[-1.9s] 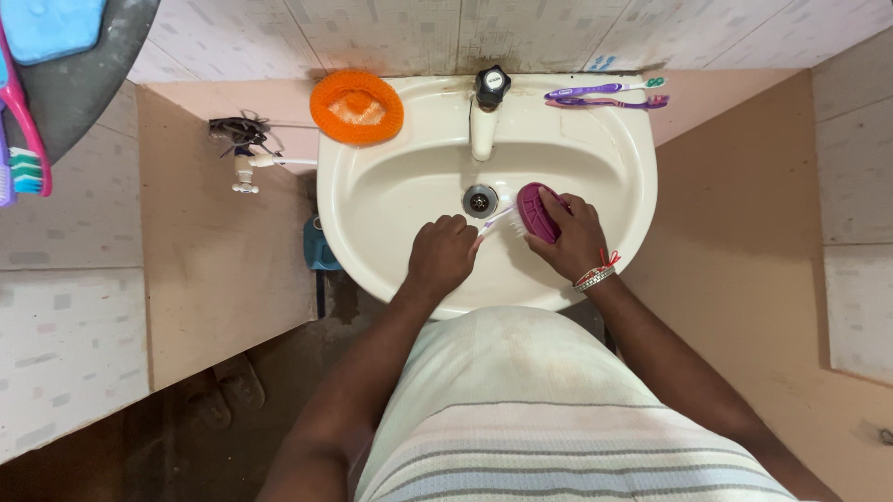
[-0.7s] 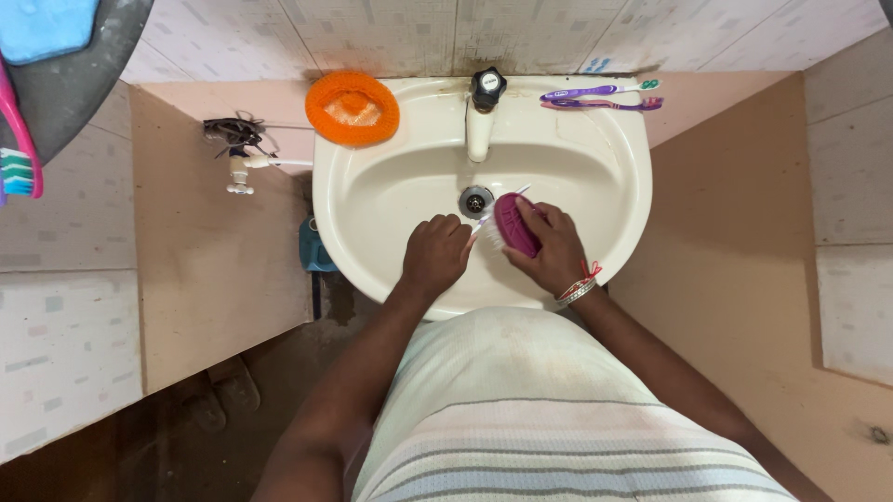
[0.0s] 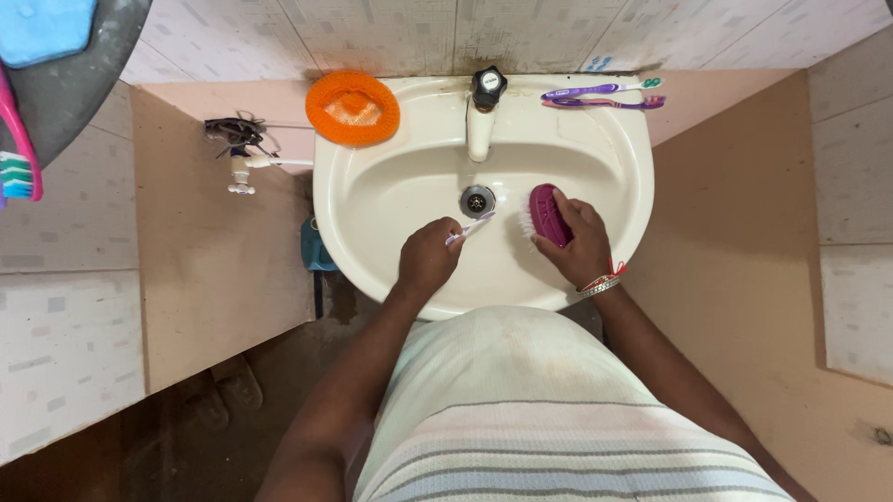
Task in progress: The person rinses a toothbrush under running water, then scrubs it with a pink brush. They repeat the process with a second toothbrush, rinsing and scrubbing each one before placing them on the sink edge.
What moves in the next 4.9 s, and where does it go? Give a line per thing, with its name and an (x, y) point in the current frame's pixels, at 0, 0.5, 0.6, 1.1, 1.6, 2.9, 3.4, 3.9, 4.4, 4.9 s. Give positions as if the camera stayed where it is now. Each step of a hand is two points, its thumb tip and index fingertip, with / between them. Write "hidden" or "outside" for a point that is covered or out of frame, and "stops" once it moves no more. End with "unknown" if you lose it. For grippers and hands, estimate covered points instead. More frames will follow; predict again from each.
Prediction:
white and lavender toothbrush: (470, 230) (467, 227) (468, 237) (465, 230) (476, 213) (491, 221) (495, 226) (497, 228) (486, 219) (475, 208)
left hand: (463, 239)/(457, 231) (449, 222)/(449, 222) (440, 218)/(440, 225) (437, 220)/(435, 231) (454, 225)/(461, 243) (450, 225)/(468, 241) (470, 243)/(463, 237) (475, 250)/(469, 238) (460, 232)/(461, 221) (451, 224)/(454, 208)
right hand: (534, 241)/(558, 191) (520, 245)/(538, 192) (521, 243)/(541, 190) (526, 246)/(546, 192) (522, 250)/(539, 197) (553, 209)/(554, 172) (552, 206)/(564, 168) (557, 204)/(567, 168) (522, 235)/(542, 184) (520, 233)/(542, 183)

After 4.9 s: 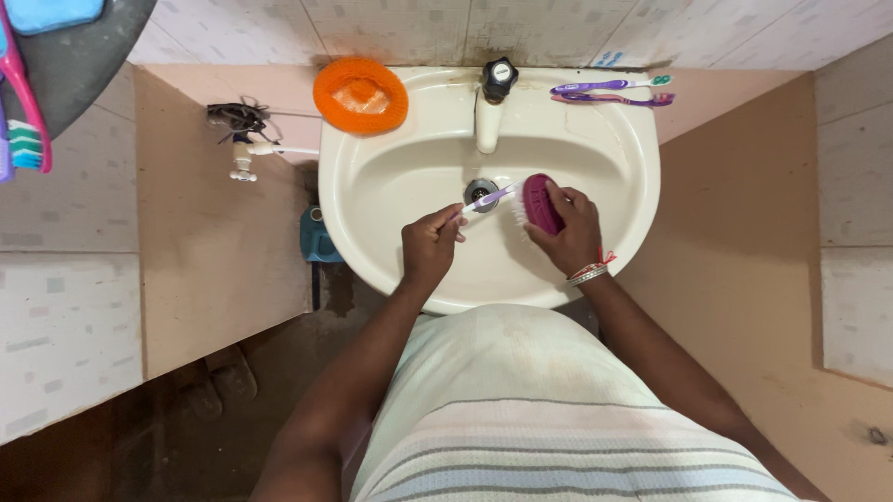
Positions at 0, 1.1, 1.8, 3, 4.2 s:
pink oval scrub brush: (540, 205) (523, 207) (543, 196) (567, 197) (512, 222)
left hand: (455, 220)/(459, 204) (463, 223)/(466, 208) (458, 225)/(462, 209) (464, 234)/(468, 221) (474, 242)/(475, 237)
right hand: (524, 230)/(547, 180) (511, 237)/(528, 182) (528, 224)/(550, 171) (581, 193)/(578, 159) (504, 251)/(514, 194)

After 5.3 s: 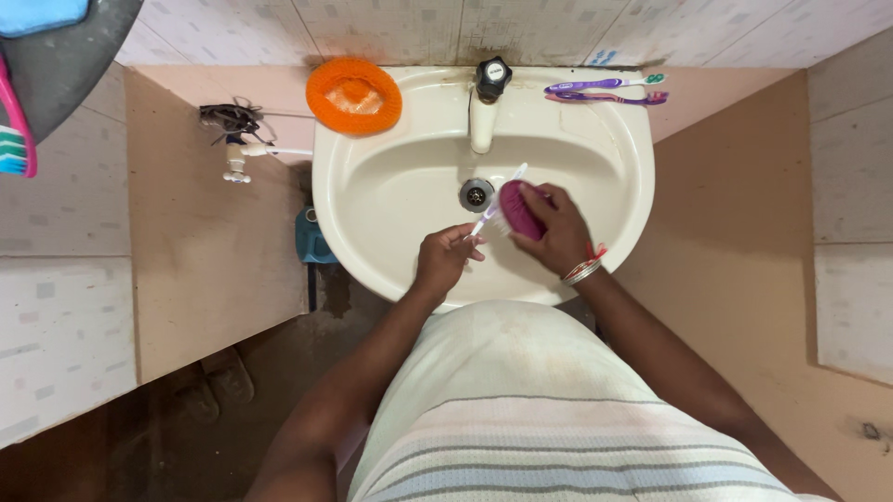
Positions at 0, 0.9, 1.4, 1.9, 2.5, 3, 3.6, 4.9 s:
pink oval scrub brush: (519, 211) (537, 197) (542, 195) (525, 202) (511, 220) (512, 212) (489, 185) (413, 80)
white and lavender toothbrush: (493, 208) (490, 220) (490, 221) (480, 222) (482, 216) (460, 223) (428, 217) (467, 200)
left hand: (474, 241)/(478, 228) (470, 234)/(483, 233) (468, 233)/(481, 234) (463, 233)/(475, 234) (461, 236)/(470, 236) (451, 245)/(451, 223) (419, 237)/(420, 221) (425, 213)/(434, 206)
right hand: (511, 241)/(522, 186) (522, 227)/(540, 172) (527, 222)/(546, 168) (514, 229)/(529, 176) (502, 250)/(513, 197) (498, 239)/(516, 188) (473, 214)/(500, 156) (507, 178)/(510, 162)

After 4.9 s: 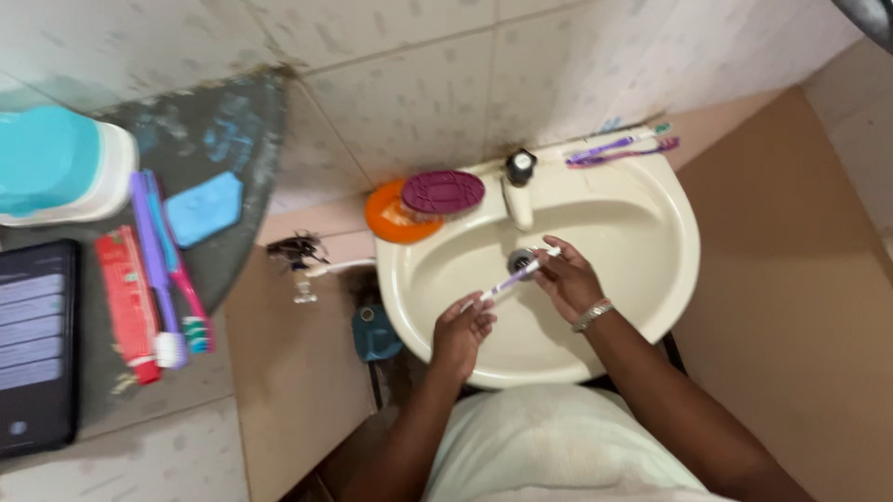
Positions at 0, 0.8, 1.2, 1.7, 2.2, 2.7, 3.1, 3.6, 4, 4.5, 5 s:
white and lavender toothbrush: (511, 280) (531, 253) (531, 254) (522, 236) (499, 252) (500, 247) (487, 251) (511, 245) (568, 229) (592, 251) (569, 258)
left hand: (476, 300)/(480, 291) (533, 180)/(517, 160) (544, 176)/(514, 167) (510, 271)/(496, 265) (490, 290)/(480, 285) (464, 253)/(469, 255) (450, 265)/(453, 266) (471, 253)/(475, 256) (515, 234)/(520, 232) (535, 258)/(542, 263) (517, 278)/(521, 274)
right hand: (543, 255)/(541, 239) (542, 252)/(532, 244) (533, 258)/(522, 250) (535, 251)/(521, 246) (514, 252)/(499, 247) (534, 243)/(519, 233) (531, 248)/(524, 229) (545, 241)/(543, 230) (598, 232)/(596, 219) (631, 243)/(625, 233) (608, 248)/(603, 237)

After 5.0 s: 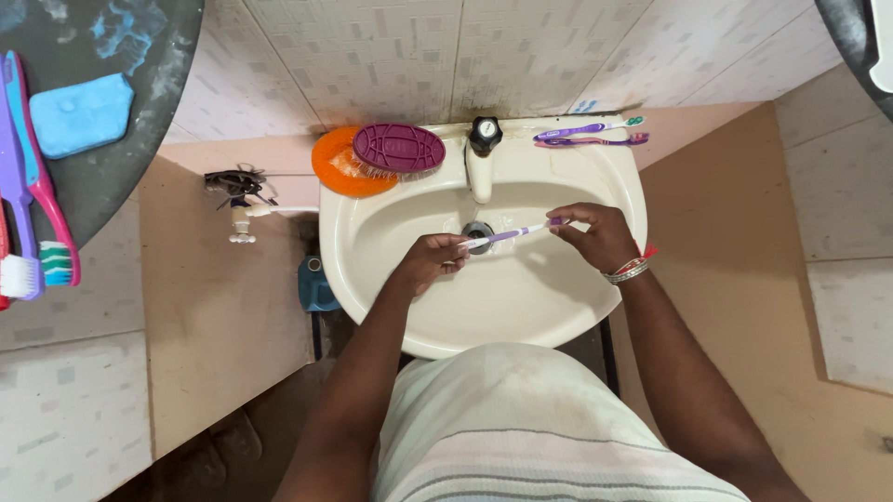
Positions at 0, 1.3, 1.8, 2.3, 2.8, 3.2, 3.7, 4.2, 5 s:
white and lavender toothbrush: (511, 234) (594, 171) (598, 139) stops
dark purple and pink toothbrush: (592, 141) (592, 141) (592, 141) (592, 141) (592, 141) (592, 141) (600, 130) (530, 210) (450, 218)
left hand: (462, 248)/(468, 245) (531, 188)/(529, 200) (547, 156)/(540, 143) (551, 155)/(539, 142) (538, 156)/(530, 149) (536, 169)/(523, 154) (491, 236)/(486, 227) (458, 231)/(454, 216) (413, 238)/(412, 234)
right hand: (555, 230)/(553, 218) (631, 168)/(634, 155) (639, 145)/(645, 128) (640, 131)/(655, 116) (630, 143)/(634, 130) (631, 132)/(639, 121) (646, 118)/(647, 111) (578, 192)/(576, 187) (517, 193)/(516, 180)

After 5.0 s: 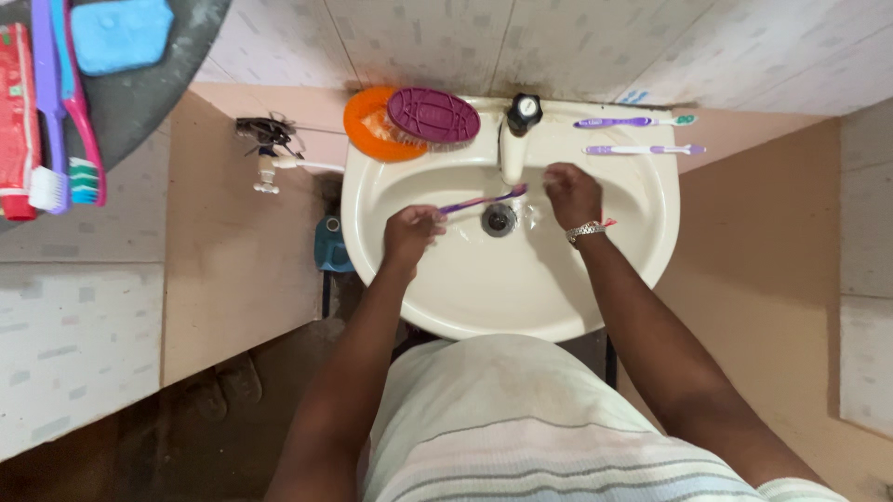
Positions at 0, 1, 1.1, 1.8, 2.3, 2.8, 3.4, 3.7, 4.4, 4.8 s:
pink oval scrub brush: (433, 117) (433, 117) (433, 117) (433, 117) (433, 117) (433, 117) (408, 107) (420, 110) (414, 107) (424, 98)
dark purple and pink toothbrush: (479, 201) (457, 227) (456, 226) (455, 229) (456, 232) (452, 220) (454, 211) (441, 225) (458, 212) (466, 227)
cream tap with black knob: (519, 131) (500, 123) (498, 122) (488, 121) (494, 123) (493, 113) stops
left hand: (438, 216)/(438, 213) (417, 234)/(421, 229) (417, 234)/(420, 229) (416, 234)/(421, 229) (416, 233)/(420, 229) (407, 226)/(412, 222) (411, 233)/(413, 226) (409, 230)/(412, 221) (430, 254)/(431, 253) (431, 264)/(430, 260)
right hand: (549, 185)/(550, 172) (487, 111)/(523, 102) (486, 111)/(521, 110) (477, 127)/(522, 82) (486, 154)/(513, 72) (434, 172)/(433, 126) (420, 148)/(417, 99) (443, 234)/(444, 223) (424, 121)/(424, 80) (426, 138)/(426, 60)

